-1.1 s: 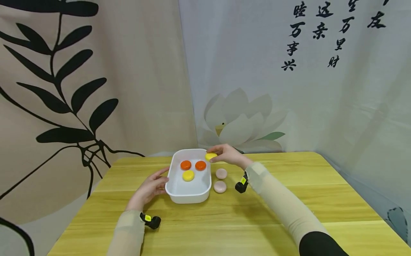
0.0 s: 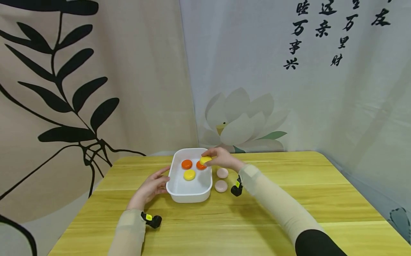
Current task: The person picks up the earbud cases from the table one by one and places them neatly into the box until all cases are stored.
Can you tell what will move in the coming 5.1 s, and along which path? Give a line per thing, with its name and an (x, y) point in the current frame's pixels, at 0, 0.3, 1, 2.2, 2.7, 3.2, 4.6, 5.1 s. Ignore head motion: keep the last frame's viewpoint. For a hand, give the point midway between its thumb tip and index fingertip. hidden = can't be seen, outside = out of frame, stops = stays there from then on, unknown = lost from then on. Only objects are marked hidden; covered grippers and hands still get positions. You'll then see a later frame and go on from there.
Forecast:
yellow earbud case: (205, 161) (204, 162) (201, 167) (195, 166) (191, 161) (187, 158) (174, 191) (174, 191)
right hand: (200, 160) (198, 162) (194, 169) (189, 168) (184, 162) (179, 159) (177, 166) (188, 155)

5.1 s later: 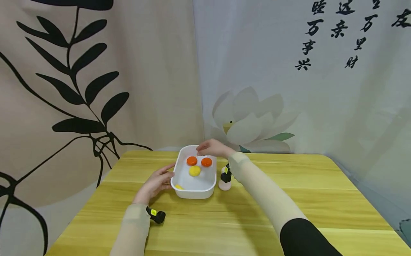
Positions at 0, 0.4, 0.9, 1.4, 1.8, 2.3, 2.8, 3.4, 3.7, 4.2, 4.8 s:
pink earbud case: (226, 172) (226, 172) (226, 172) (226, 172) (226, 172) (226, 172) (227, 172) (227, 172) (227, 169) (229, 168) (233, 163)
right hand: (194, 152) (204, 151) (206, 151) (214, 154) (218, 160) (222, 167) (221, 171) (221, 171) (221, 169) (223, 167) (227, 162)

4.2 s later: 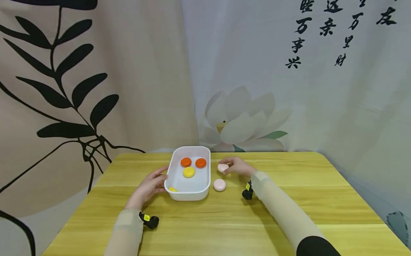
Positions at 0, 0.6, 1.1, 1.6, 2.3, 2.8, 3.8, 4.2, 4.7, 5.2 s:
pink earbud case: (223, 168) (227, 163) (227, 160) (229, 159) (228, 158) (228, 155) (224, 152) (222, 151) (217, 151) (210, 155)
right hand: (217, 167) (221, 162) (222, 160) (223, 159) (222, 158) (222, 155) (218, 152) (216, 151) (211, 151) (204, 156)

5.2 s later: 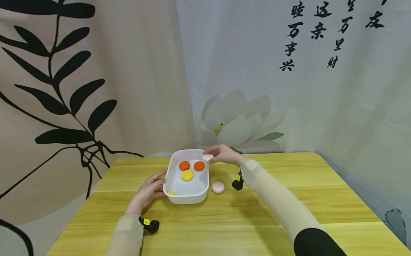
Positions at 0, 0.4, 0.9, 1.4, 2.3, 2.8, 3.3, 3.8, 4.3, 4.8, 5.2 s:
pink earbud case: (208, 157) (201, 163) (195, 170) (191, 175) (185, 178) (183, 176) (188, 186) stops
right hand: (202, 158) (196, 164) (190, 171) (185, 177) (180, 180) (178, 178) (178, 178) (182, 174) (202, 165) (211, 173) (211, 182)

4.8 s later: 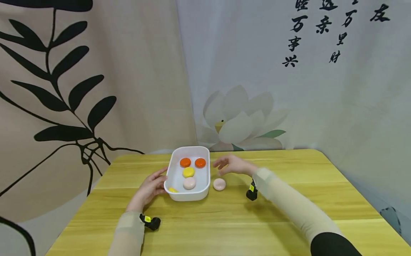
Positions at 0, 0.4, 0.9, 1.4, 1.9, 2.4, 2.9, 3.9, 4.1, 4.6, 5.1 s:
pink earbud case: (220, 184) (220, 184) (219, 185) (219, 185) (220, 182) (222, 176) (223, 173) (227, 163) (228, 162) (228, 159) (228, 157)
right hand: (212, 171) (212, 179) (212, 185) (212, 186) (213, 183) (215, 177) (217, 174) (220, 164) (221, 163) (220, 161) (220, 159)

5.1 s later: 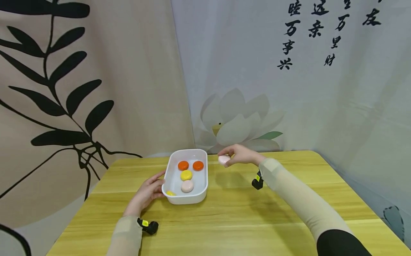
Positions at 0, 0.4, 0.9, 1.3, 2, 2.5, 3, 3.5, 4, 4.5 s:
pink earbud case: (224, 159) (224, 157) (225, 154) (223, 151) (219, 154) (215, 152) (211, 152) (207, 148) (199, 147) (195, 146)
right hand: (217, 161) (218, 159) (218, 155) (216, 153) (211, 155) (209, 153) (205, 153) (201, 149) (194, 148) (189, 147)

